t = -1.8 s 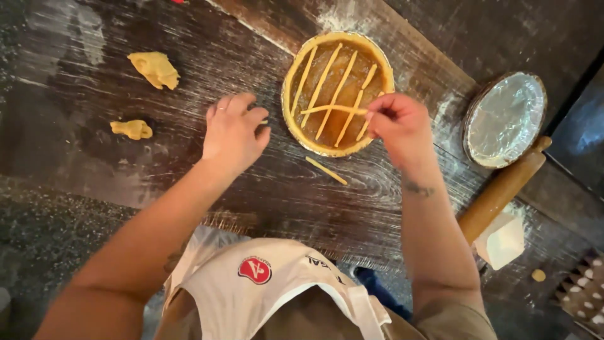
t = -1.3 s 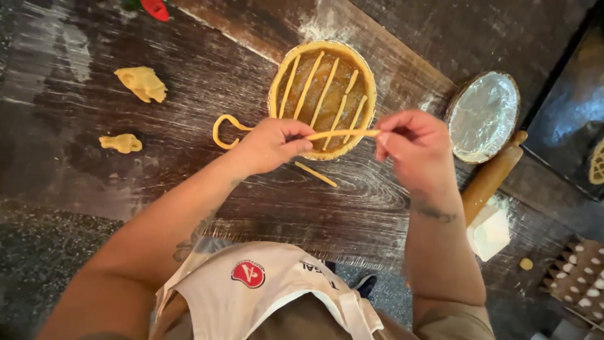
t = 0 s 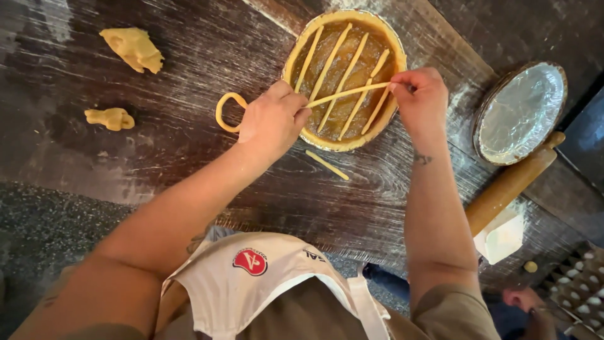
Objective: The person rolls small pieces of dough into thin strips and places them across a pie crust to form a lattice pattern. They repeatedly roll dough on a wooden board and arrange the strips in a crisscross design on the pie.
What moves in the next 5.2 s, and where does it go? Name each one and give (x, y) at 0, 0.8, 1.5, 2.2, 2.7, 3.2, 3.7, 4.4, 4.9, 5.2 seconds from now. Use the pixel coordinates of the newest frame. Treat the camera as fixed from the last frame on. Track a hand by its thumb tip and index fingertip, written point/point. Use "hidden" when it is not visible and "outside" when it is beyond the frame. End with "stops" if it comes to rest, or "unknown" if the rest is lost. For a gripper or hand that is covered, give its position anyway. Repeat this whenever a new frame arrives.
long dough strip: (347, 93) (337, 172) (196, 126) hidden hidden hidden hidden hidden hidden hidden
left hand: (307, 112)/(303, 106) (332, 179)/(329, 178) (175, 147)/(174, 134) (243, 272)/(264, 216) (304, 317)/(315, 285) (291, 268)/(314, 247) (235, 237)/(272, 231) (261, 170)/(237, 114) (262, 192)/(244, 141) (235, 215)/(233, 171)
right hand: (389, 86)/(392, 80) (326, 162)/(327, 166) (203, 132)/(204, 119) (260, 219)/(244, 188) outside outside/(289, 298) outside/(252, 272) (347, 220)/(346, 209) (338, 220)/(335, 209) (206, 236)/(228, 185)

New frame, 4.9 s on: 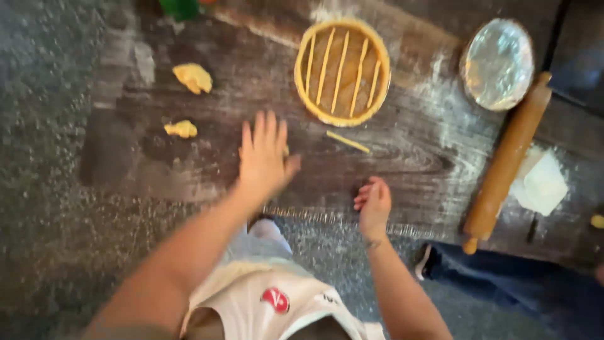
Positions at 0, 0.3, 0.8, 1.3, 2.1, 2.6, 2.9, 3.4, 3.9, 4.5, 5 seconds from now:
long dough strip: hidden hidden (267, 150) (271, 153) (278, 159) (271, 148) (265, 173) (268, 180) (269, 178) (281, 164) (273, 180)
left hand: (301, 160)/(279, 121) (282, 196)/(273, 158) (261, 175)/(258, 142) (283, 193)/(269, 155) (279, 154)/(275, 131) (273, 185)/(263, 145) (264, 212)/(258, 172) (268, 206)/(265, 173) (280, 232)/(271, 192) (285, 192)/(274, 155) (262, 212)/(251, 173)
right hand: (373, 189)/(368, 181) (263, 206)/(273, 161) (262, 181)/(280, 142) (271, 190)/(281, 154) (296, 173)/(295, 159) (266, 181)/(280, 147) (266, 204)/(283, 166) (275, 201)/(285, 169) (274, 222)/(290, 187) (282, 186)/(296, 152) (298, 207)/(319, 176)

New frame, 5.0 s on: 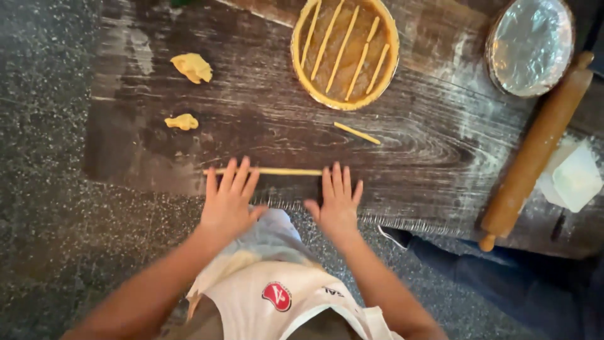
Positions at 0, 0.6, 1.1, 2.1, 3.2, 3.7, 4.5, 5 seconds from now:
long dough strip: (278, 171) (270, 169) (306, 153) (339, 55) (338, 59) (357, 44) (344, 45) (344, 45)
short dough strip: (357, 133) (357, 133) (357, 133) (357, 133) (357, 133) (357, 133) (356, 130) (293, 137)
left hand: (268, 205)/(256, 164) (251, 200)/(239, 161) (297, 163)/(305, 154) (307, 51)/(306, 54) (301, 56)/(301, 60) (299, 60)/(299, 61) (253, 128)/(255, 125) (265, 118)/(278, 122)
right hand: (304, 199)/(327, 167) (330, 179)/(339, 160) (368, 143)/(365, 137) (391, 42)/(392, 39) (385, 48)/(387, 45) (301, 61)/(300, 57) (331, 142)/(330, 139) (302, 140)/(302, 133)

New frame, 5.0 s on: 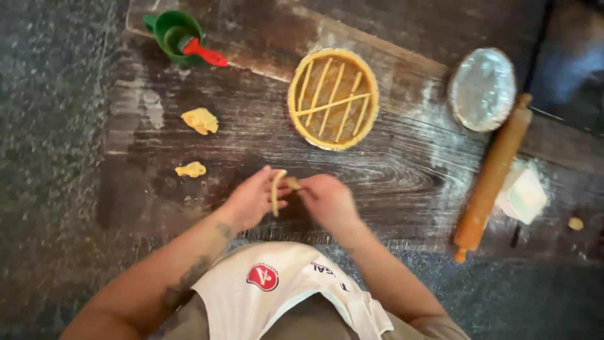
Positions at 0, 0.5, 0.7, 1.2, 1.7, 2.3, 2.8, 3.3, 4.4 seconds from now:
left hand: (271, 173)/(280, 174) (371, 255)/(370, 248) (409, 318)/(426, 314) outside outside (414, 189)/(405, 181) (407, 143)/(400, 138) (408, 184)/(406, 185) (128, 202)/(137, 199)
right hand: (304, 191)/(304, 185) (404, 236)/(365, 215) (432, 267)/(400, 247) outside outside (446, 214)/(441, 212) (442, 214)/(437, 214) (439, 214)/(435, 213) (193, 175)/(185, 172)

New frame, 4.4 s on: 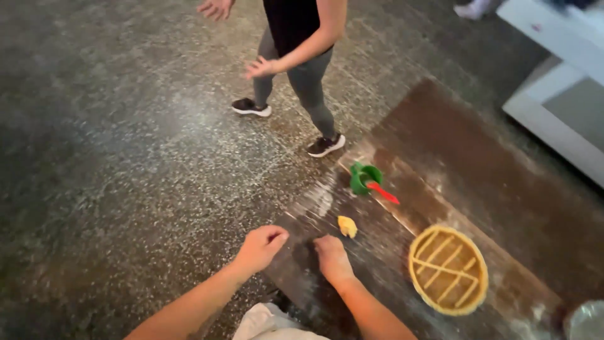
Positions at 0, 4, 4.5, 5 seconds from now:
right hand: (316, 251)/(312, 246) outside (354, 336)/(349, 321) (309, 334)/(322, 307)

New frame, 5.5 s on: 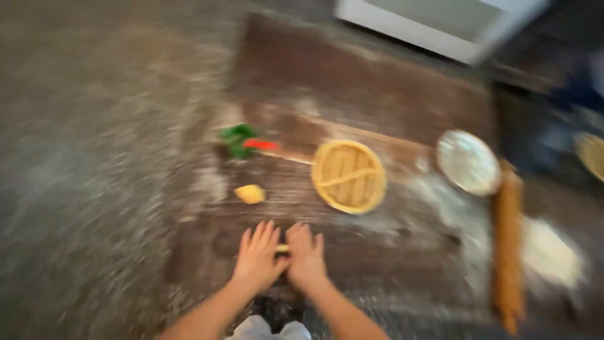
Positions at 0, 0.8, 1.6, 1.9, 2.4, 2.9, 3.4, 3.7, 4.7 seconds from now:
small piece of dough: (281, 248) (280, 272) (276, 266) (281, 263) (284, 257) (282, 268) (284, 255) (283, 258) (282, 264)
left hand: (286, 268)/(275, 237) (285, 299)/(278, 265) (296, 295)/(283, 262) (292, 279)/(274, 250) (268, 268)/(253, 238) (305, 301)/(291, 264) (292, 275)/(280, 244) (292, 281)/(280, 246) (311, 296)/(295, 260)
right hand: (284, 269)/(283, 241) (285, 295)/(290, 261) (286, 290)/(291, 254) (290, 280)/(300, 247) (307, 273)/(323, 243) (284, 296)/(292, 262) (286, 274)/(294, 242) (290, 280)/(300, 248) (307, 291)/(322, 258)

